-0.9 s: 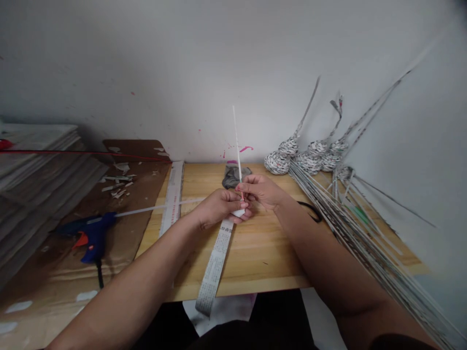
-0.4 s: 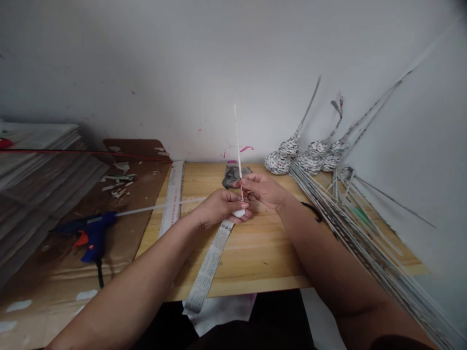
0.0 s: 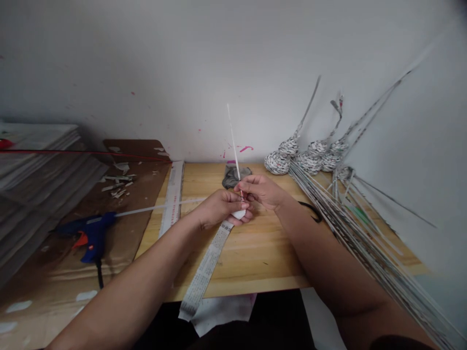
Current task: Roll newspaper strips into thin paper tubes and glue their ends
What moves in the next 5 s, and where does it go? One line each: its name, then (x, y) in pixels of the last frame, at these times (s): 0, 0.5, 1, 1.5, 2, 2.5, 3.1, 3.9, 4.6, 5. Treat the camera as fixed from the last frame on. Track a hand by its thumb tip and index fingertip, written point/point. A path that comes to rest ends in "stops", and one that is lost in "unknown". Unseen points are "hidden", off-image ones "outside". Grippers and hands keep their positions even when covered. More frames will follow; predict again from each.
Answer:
partly rolled newspaper strip: (239, 213) (238, 214) (240, 204) (238, 212) (238, 213) (238, 210) (237, 210) (228, 200) (225, 199) (230, 199)
left hand: (253, 205)/(252, 211) (252, 205)/(253, 210) (252, 212)/(252, 208) (253, 204)/(251, 211) (252, 202)/(251, 210) (251, 201)/(251, 208) (249, 202)/(248, 208) (232, 179)/(236, 180) (229, 176)/(228, 178) (230, 177)/(230, 181)

